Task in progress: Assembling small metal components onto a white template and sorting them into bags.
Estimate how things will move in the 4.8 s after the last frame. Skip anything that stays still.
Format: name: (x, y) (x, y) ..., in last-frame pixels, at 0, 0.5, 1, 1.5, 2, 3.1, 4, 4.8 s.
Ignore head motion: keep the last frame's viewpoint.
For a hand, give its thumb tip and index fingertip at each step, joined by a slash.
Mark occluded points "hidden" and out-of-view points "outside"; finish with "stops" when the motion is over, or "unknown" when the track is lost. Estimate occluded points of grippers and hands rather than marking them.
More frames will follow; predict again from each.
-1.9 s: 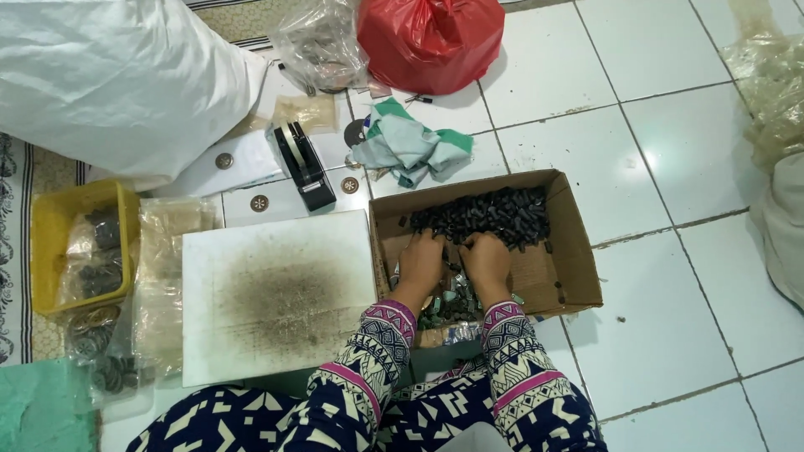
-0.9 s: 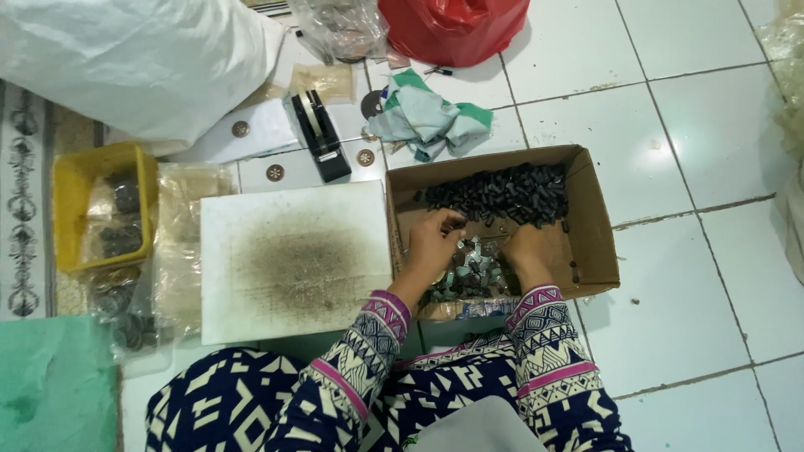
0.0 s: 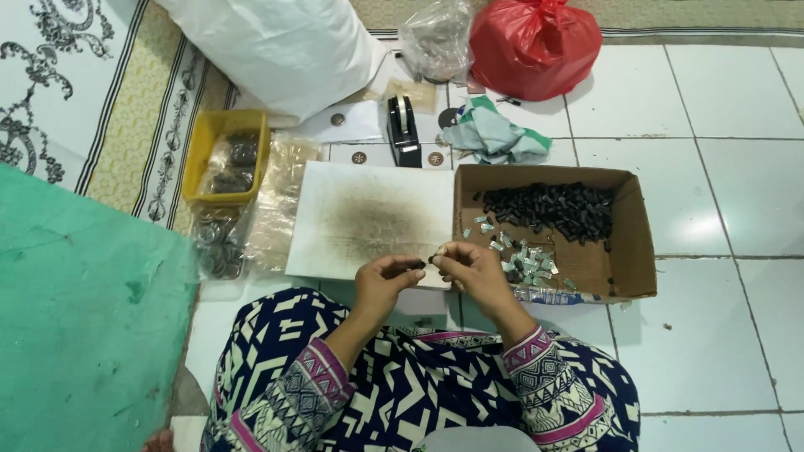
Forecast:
small black plastic cap: (418, 265) (420, 260) (421, 265) (403, 241) (357, 222) (350, 230) stops
small silver metal clip: (435, 259) (429, 258) (426, 266) (407, 243) hidden hidden hidden hidden
left hand: (428, 273)/(419, 260) (421, 267)/(416, 255) (421, 272)/(418, 260) (403, 244)/(401, 235) (354, 218)/(351, 217) (346, 225)/(345, 222) (427, 232)/(433, 224) (498, 251)/(498, 250)
right hand: (435, 260)/(435, 258) (428, 258)/(432, 255) (427, 268)/(429, 266) (403, 252)/(408, 240) (361, 224)/(363, 216) (354, 233)/(356, 224) (543, 232)/(548, 222) (545, 232)/(544, 235)

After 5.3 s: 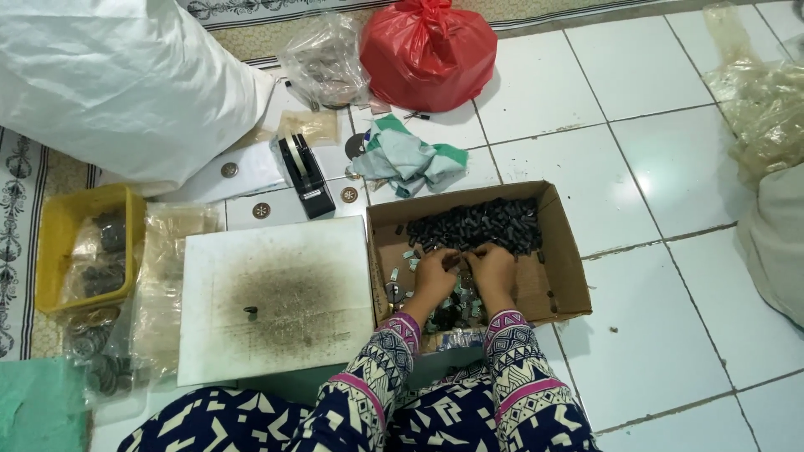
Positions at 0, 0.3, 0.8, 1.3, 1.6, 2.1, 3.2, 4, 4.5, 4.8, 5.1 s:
small black plastic cap: hidden (448, 251) (414, 253) (433, 279) (414, 274) (355, 326) (377, 322) (346, 313) (317, 344) (305, 362) (297, 357)
small silver metal clip: hidden hidden hidden hidden hidden hidden hidden (398, 281) (313, 356) (305, 366) hidden
left hand: (456, 267)/(454, 252) (451, 254)/(442, 249) (415, 250)/(413, 250) (439, 280)/(432, 277) (410, 270)/(413, 263) (351, 326)/(351, 312) (374, 317)/(376, 318) (343, 322)/(345, 303) (313, 354)/(316, 334) (307, 364)/(306, 345) (299, 358)/(300, 340)
right hand: (470, 255)/(476, 253) (452, 252)/(453, 246) (432, 286)/(431, 279) (435, 287)/(442, 300) (437, 316)/(440, 310) (440, 289)/(440, 277) (431, 308)/(429, 302) (398, 290)/(400, 282) (314, 357)/(319, 351) (304, 367)/(311, 363) (292, 366)/(297, 360)

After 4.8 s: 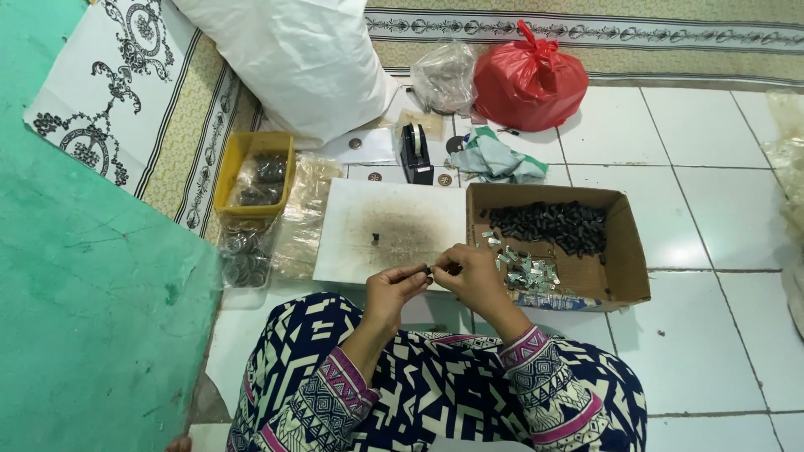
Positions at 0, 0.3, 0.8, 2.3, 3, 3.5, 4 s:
small black plastic cap: (427, 270) (422, 265) (392, 235) (376, 230) stops
left hand: (427, 273)/(423, 264) (421, 268)/(418, 260) (390, 236)/(387, 229) (359, 220)/(358, 207) (540, 230)/(547, 224) (537, 234)/(557, 210) (534, 250)/(536, 230)
right hand: (432, 268)/(436, 268) (425, 265)/(427, 263) (393, 240)/(398, 233) (428, 233)/(424, 223) (564, 241)/(568, 230) (558, 229)/(561, 221) (552, 237)/(554, 231)

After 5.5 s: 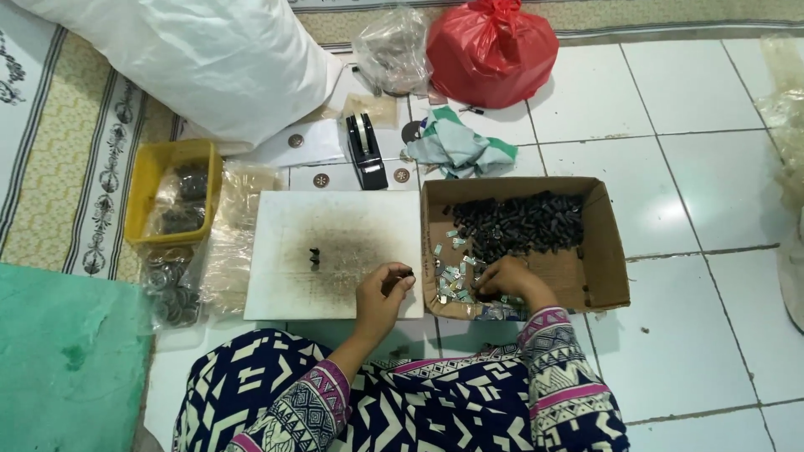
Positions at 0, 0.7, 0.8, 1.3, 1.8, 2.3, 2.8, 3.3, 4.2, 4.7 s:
small black plastic cap: (407, 272) (407, 273) (407, 274) (407, 276) (408, 277) (407, 276) (407, 276) (407, 277) (387, 261) (380, 261)
left hand: (412, 273)/(409, 270) (412, 277)/(408, 272) (413, 278)/(408, 272) (412, 280)/(408, 273) (412, 281)/(408, 275) (412, 280)/(408, 274) (412, 282)/(407, 276) (412, 282)/(407, 274) (386, 267)/(383, 256) (379, 266)/(375, 256)
right hand: (482, 293)/(477, 287) (484, 271)/(480, 266) (481, 271)/(479, 265) (483, 260)/(485, 256) (476, 284)/(474, 282) (464, 290)/(469, 288) (464, 294)/(467, 291) (458, 295)/(462, 288) (389, 265)/(394, 262) (386, 266)/(387, 263)

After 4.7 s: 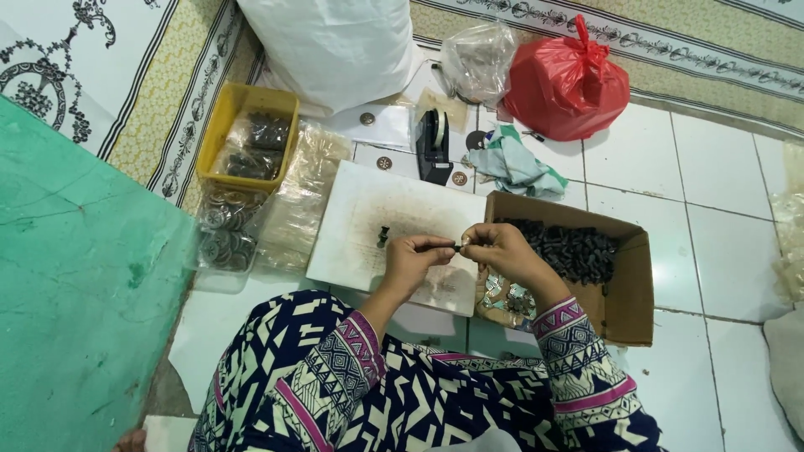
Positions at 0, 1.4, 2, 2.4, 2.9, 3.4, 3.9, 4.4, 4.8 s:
small black plastic cap: (456, 247) (384, 217) stops
small black plastic cap: hidden hidden hidden hidden hidden hidden (535, 265) (510, 266) (459, 301)
small silver metal clip: hidden hidden hidden hidden hidden hidden (542, 257) (515, 263) (462, 293)
left hand: (456, 252)/(451, 242) (378, 208)/(380, 200) (380, 204)/(382, 195) (462, 244)/(469, 235) (532, 279)/(537, 274) (535, 278)/(536, 270) (537, 274)/(534, 265) (501, 272)/(505, 263) (456, 307)/(455, 293)
right hand: (464, 253)/(463, 251) (389, 218)/(389, 210) (397, 221)/(395, 209) (495, 236)/(495, 221) (566, 286)/(564, 275) (544, 274)/(547, 274) (535, 264)/(540, 258) (514, 268)/(514, 261) (458, 294)/(456, 292)

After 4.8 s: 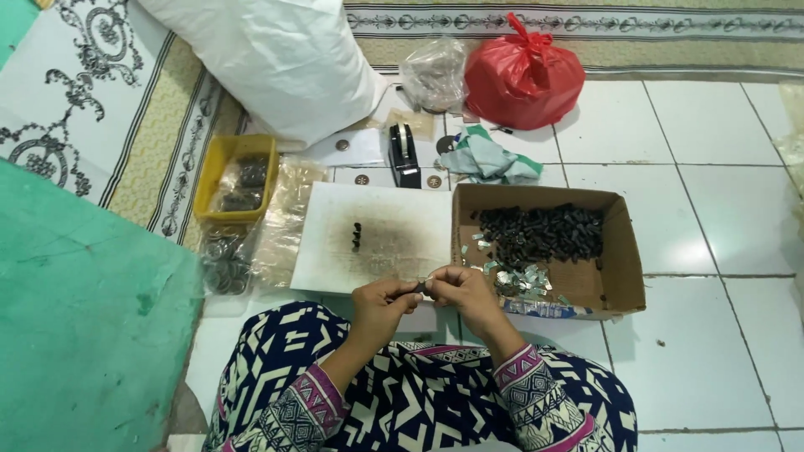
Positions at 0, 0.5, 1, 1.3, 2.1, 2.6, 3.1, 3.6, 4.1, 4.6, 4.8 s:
small black plastic cap: (420, 288) (412, 278) (407, 280) (402, 280) (361, 217) (350, 210) (353, 213) stops
left hand: (420, 294)/(418, 282) (410, 287)/(410, 272) (405, 285)/(406, 273) (402, 286)/(403, 274) (356, 222)/(357, 207) (341, 214)/(347, 199) (345, 213)/(350, 200) (339, 206)/(339, 194) (478, 241)/(482, 230) (511, 263)/(520, 259) (509, 266)/(521, 261)
right hand: (423, 284)/(424, 282) (417, 276)/(419, 272) (412, 279)/(414, 278) (403, 277)/(405, 276) (364, 222)/(369, 214) (361, 214)/(359, 208) (362, 216)/(361, 212) (377, 220)/(375, 211) (541, 240)/(546, 228) (559, 257)/(559, 248) (560, 256)/(561, 248)

